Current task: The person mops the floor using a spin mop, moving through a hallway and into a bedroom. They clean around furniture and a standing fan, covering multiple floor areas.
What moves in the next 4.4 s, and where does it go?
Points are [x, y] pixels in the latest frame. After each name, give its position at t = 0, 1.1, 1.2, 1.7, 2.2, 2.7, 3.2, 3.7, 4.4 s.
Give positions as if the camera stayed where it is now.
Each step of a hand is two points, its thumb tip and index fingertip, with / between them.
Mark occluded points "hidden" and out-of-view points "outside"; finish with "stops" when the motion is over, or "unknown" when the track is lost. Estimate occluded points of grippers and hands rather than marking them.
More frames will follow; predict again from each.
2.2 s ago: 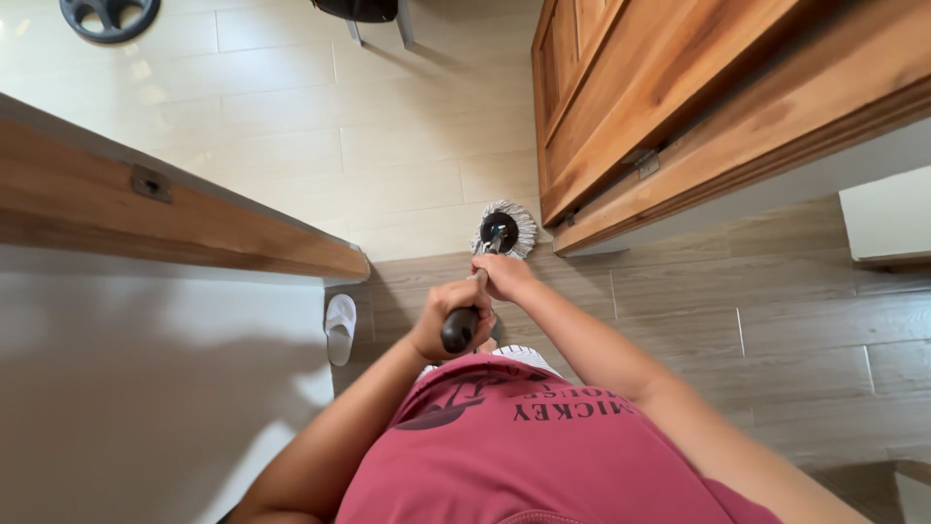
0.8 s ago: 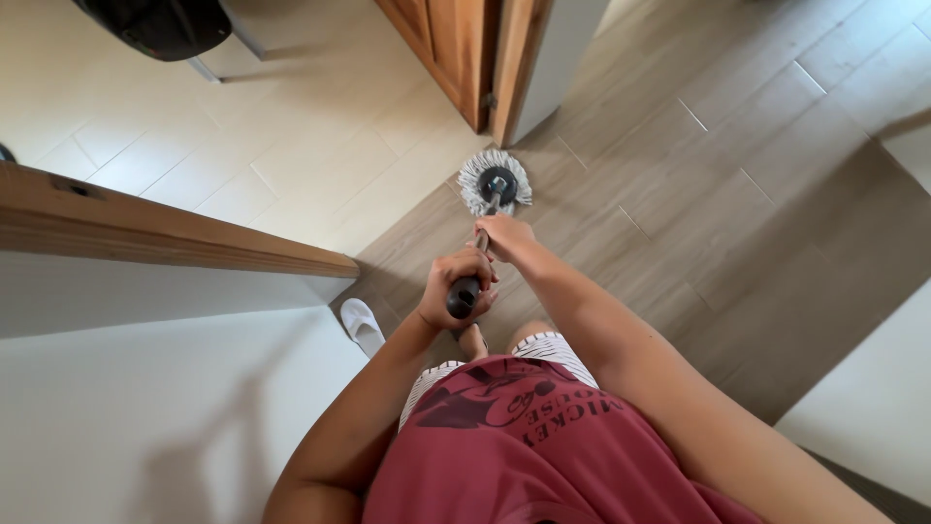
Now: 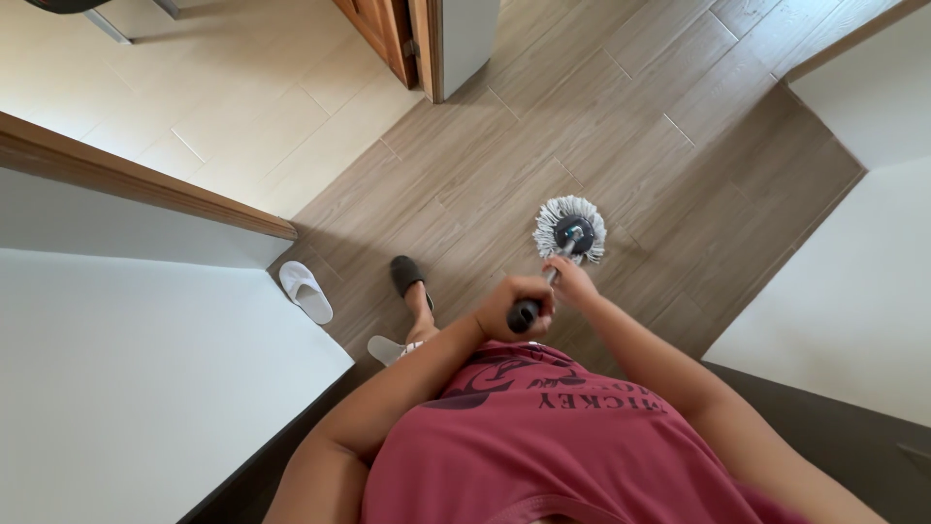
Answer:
spin mop with round white head: [564, 253] [397, 127] [410, 133] [545, 246] [655, 368] [649, 356] [481, 206] [359, 146] [299, 61]
left hand: [549, 322]/[543, 317] [357, 167]/[343, 170] [369, 164]/[355, 168] [528, 300]/[509, 292] [659, 463]/[645, 442] [608, 402]/[603, 389] [425, 260]/[415, 256] [332, 223]/[319, 216] [247, 81]/[237, 81]
right hand: [550, 283]/[542, 265] [381, 162]/[379, 167] [386, 160]/[384, 163] [492, 260]/[497, 243] [574, 354]/[585, 349] [590, 340]/[597, 341] [450, 234]/[457, 231] [369, 197]/[363, 194] [317, 120]/[315, 125]

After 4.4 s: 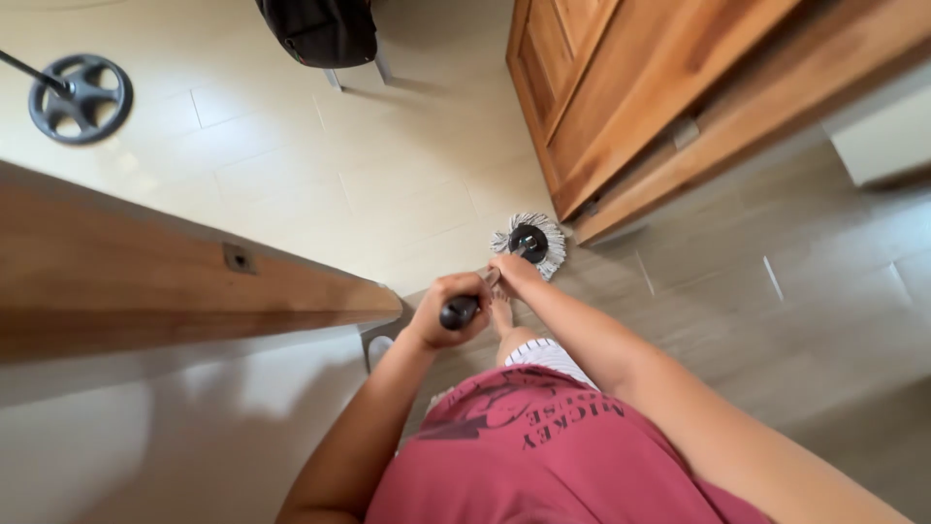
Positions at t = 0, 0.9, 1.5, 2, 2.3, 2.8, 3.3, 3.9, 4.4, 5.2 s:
spin mop with round white head: [516, 253] [294, 102] [93, 102] outside outside outside outside outside outside outside
left hand: [490, 312]/[482, 311] [256, 75]/[263, 105] [69, 42]/[83, 64] outside outside outside outside outside outside outside
right hand: [491, 275]/[485, 274] [335, 165]/[334, 169] [185, 157]/[188, 154] [64, 150]/[70, 146] outside outside outside outside outside outside

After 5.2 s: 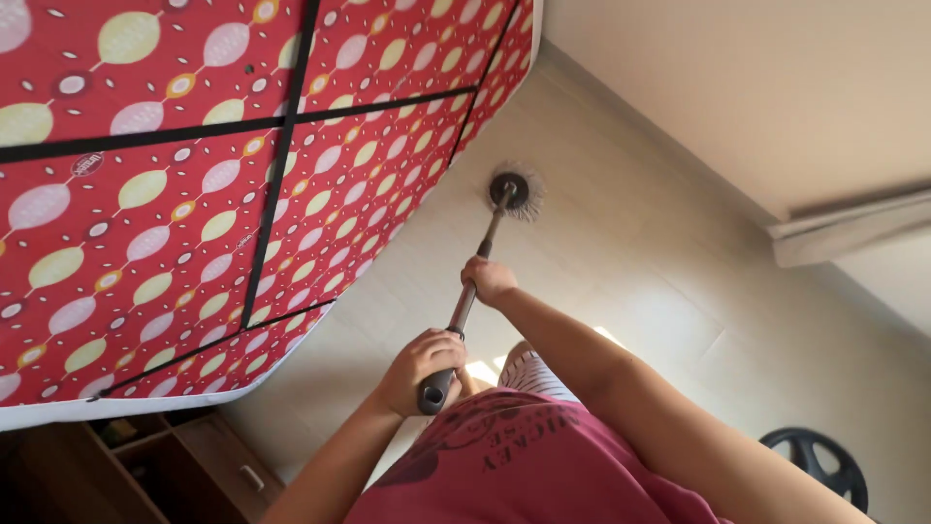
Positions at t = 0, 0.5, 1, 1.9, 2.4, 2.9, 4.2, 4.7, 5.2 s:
spin mop with round white head: [486, 246] [483, 168] [518, 84] [452, 198] [348, 358] outside [424, 339] [597, 203] [592, 183]
left hand: [455, 373]/[459, 372] [448, 261]/[447, 260] [497, 139]/[495, 133] [409, 287]/[409, 283] outside outside [389, 412]/[377, 421] [594, 275]/[595, 271] [573, 237]/[573, 234]
right hand: [464, 282]/[463, 284] [467, 217]/[464, 220] [500, 140]/[497, 126] [448, 247]/[437, 225] [356, 385]/[356, 364] outside [427, 336]/[421, 324] [583, 251]/[585, 215] [583, 264]/[585, 243]

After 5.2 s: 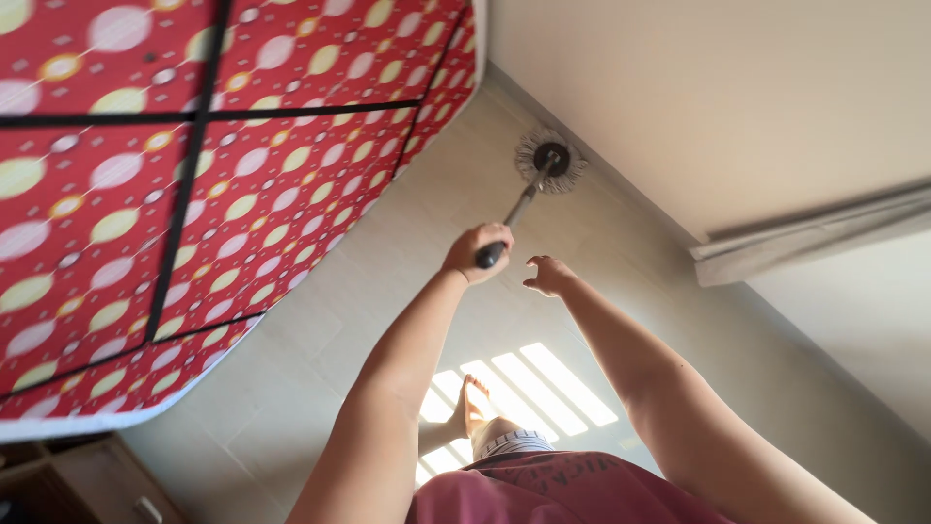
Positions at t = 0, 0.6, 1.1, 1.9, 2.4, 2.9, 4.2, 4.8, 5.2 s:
spin mop with round white head: [524, 201] [381, 362] outside outside outside [433, 368] [467, 376] outside outside
left hand: [507, 253]/[507, 249] [328, 472]/[327, 468] outside outside outside [409, 438]/[385, 454] [429, 450]/[430, 450] outside outside
right hand: [525, 283]/[528, 262] [400, 382]/[397, 328] outside outside outside [429, 363]/[424, 342] [476, 372]/[480, 329] outside outside

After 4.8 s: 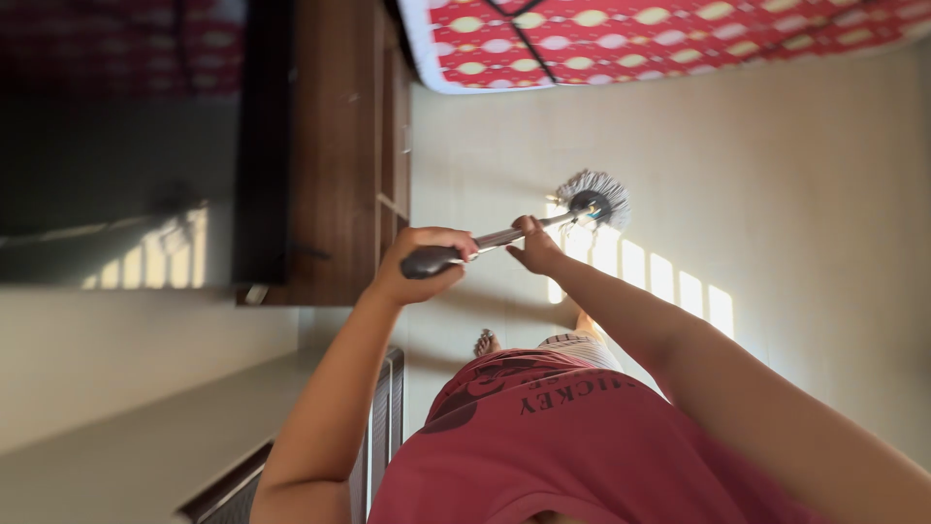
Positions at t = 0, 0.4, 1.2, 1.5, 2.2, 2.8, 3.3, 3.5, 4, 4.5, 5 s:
spin mop with round white head: [518, 233] [376, 276] [464, 264] [624, 267] outside outside [744, 308] [636, 315] [416, 362] [369, 376] [520, 369]
left hand: [461, 268]/[465, 263] [299, 329]/[300, 327] [492, 308]/[478, 321] [709, 318]/[693, 328] outside [919, 329]/[929, 331] [696, 344]/[702, 347] [601, 369]/[601, 371] [360, 448]/[356, 459] [333, 467]/[329, 484] [556, 453]/[526, 464]
right hand: [507, 250]/[514, 227] [383, 281]/[387, 262] [445, 268]/[444, 262] [563, 272]/[567, 269] [861, 355]/[898, 339] [819, 376]/[826, 370] [686, 325]/[705, 291] [606, 307]/[619, 293] [427, 341]/[430, 321] [379, 356]/[374, 339] [490, 348]/[489, 335]

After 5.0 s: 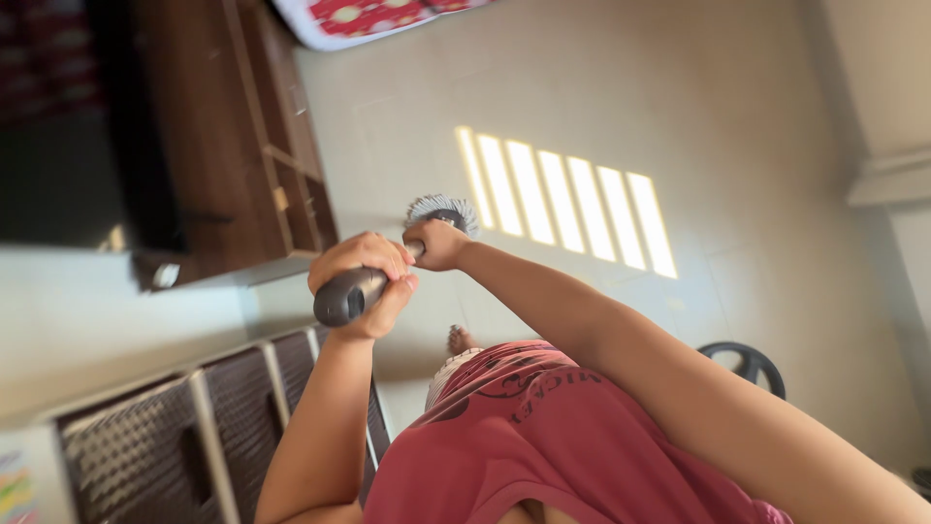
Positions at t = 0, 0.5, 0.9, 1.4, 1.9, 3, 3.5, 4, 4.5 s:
spin mop with round white head: [416, 247] [698, 205] [926, 157] [886, 163] [744, 217] [309, 392] [307, 366] [297, 306] [278, 280]
left hand: [413, 265]/[390, 285] [818, 240]/[790, 245] [892, 196]/[882, 192] [825, 200]/[836, 195] [668, 250]/[674, 245] [275, 517]/outside [331, 408]/[323, 417] [372, 268]/[379, 282] [319, 210]/[326, 223]
right hand: [408, 259]/[405, 248] [642, 220]/[638, 219] [779, 241]/[807, 219] [729, 293]/[733, 287] [656, 262]/[682, 232] [336, 383]/[331, 373] [347, 352]/[344, 352] [354, 318]/[322, 299] [330, 289]/[310, 262]

